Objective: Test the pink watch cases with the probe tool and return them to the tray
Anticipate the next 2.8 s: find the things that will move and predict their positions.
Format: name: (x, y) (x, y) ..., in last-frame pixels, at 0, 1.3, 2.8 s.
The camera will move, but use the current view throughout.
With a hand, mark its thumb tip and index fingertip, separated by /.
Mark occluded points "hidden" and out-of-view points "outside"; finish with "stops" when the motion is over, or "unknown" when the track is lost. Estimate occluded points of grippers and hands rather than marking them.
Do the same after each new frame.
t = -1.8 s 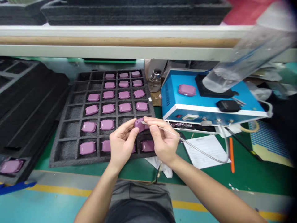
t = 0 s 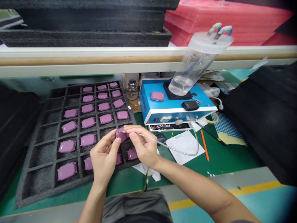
thin probe tool with tube: (136, 133) (137, 134) (134, 147)
left hand: (122, 137)/(116, 130) (122, 138)/(117, 129) outside
right hand: (132, 133)/(126, 134) (131, 133)/(126, 134) (127, 147)/(127, 145)

